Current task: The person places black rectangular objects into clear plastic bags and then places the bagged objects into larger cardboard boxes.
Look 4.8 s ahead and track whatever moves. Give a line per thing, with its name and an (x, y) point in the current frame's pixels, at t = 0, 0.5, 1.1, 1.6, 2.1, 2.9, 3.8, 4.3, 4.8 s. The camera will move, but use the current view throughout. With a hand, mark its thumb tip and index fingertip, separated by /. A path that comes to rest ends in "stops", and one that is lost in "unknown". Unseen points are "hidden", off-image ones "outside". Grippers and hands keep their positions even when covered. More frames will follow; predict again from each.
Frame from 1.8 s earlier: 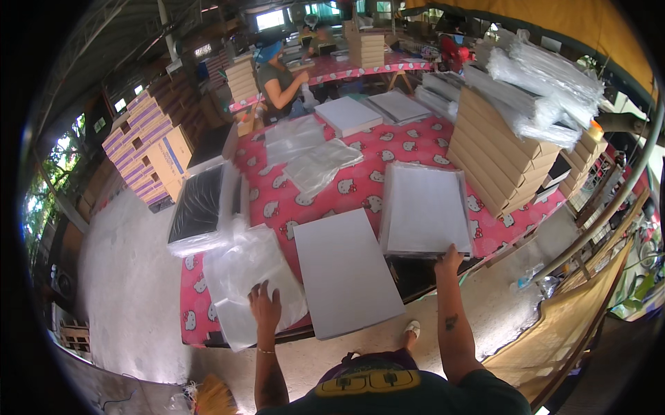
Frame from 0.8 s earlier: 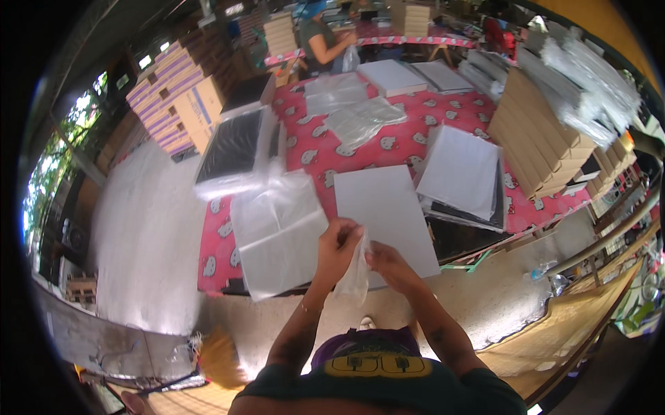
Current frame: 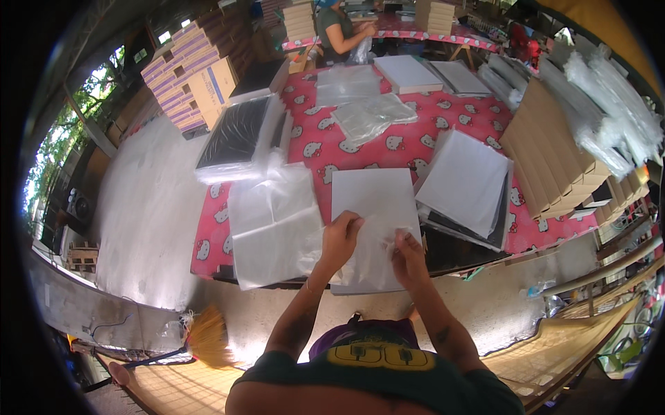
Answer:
black board with white back: (375, 223) (375, 223) (375, 223) (375, 223) (375, 223) (375, 223) (379, 232) (370, 259) (366, 159)
clear plastic bag: (369, 252) (367, 272) (374, 259) (396, 278) (416, 272) (380, 291) (382, 295) (370, 278) (365, 164)
left hand: (357, 219)/(353, 219) (333, 254)/(339, 254) (331, 253)/(331, 241) (335, 275)/(337, 272) (362, 278)/(370, 282) (330, 292)/(336, 283) (335, 296)/(338, 285) (269, 266)/(286, 253) (302, 206)/(305, 201)
right hand: (401, 237)/(399, 233) (401, 264)/(394, 254) (410, 273)/(422, 261) (462, 267)/(450, 257) (478, 248)/(463, 245) (428, 290)/(429, 274) (434, 286)/(435, 274) (473, 282)/(461, 246) (431, 205)/(426, 201)

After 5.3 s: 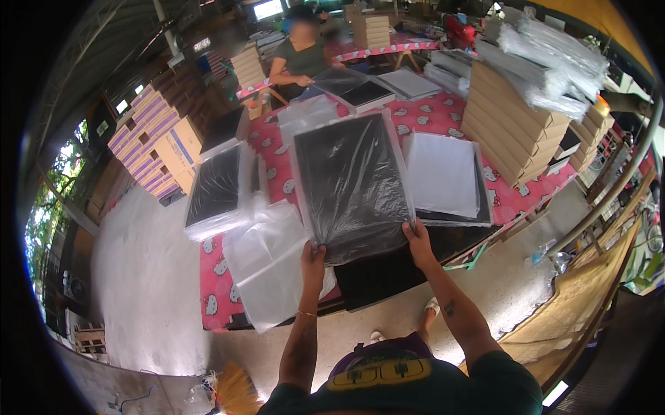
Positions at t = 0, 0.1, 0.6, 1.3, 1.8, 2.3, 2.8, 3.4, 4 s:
black board with white back: (351, 185) (374, 185) (440, 168) (450, 175) (451, 174) (447, 178) stops
clear plastic bag: (352, 190) (374, 189) (439, 172) (448, 178) stops
clear plastic bag: (270, 265) (270, 265) (270, 265) (270, 265) (270, 265) (270, 265) (278, 264) (278, 261) (324, 260)
left hand: (324, 247)/(320, 239) (335, 239)/(334, 232) (393, 199)/(396, 195) (417, 221)/(409, 208) (425, 221)/(418, 210) (300, 284)/(295, 280) (283, 285)/(282, 285) (285, 265)/(286, 266) (351, 269)/(349, 268)
right hand: (405, 224)/(405, 219) (420, 219)/(418, 214) (468, 203)/(472, 202) (480, 227)/(488, 208) (483, 225)/(490, 208) (592, 199)/(601, 157) (553, 310)/(548, 337) (370, 284)/(351, 298) (365, 274)/(359, 270)

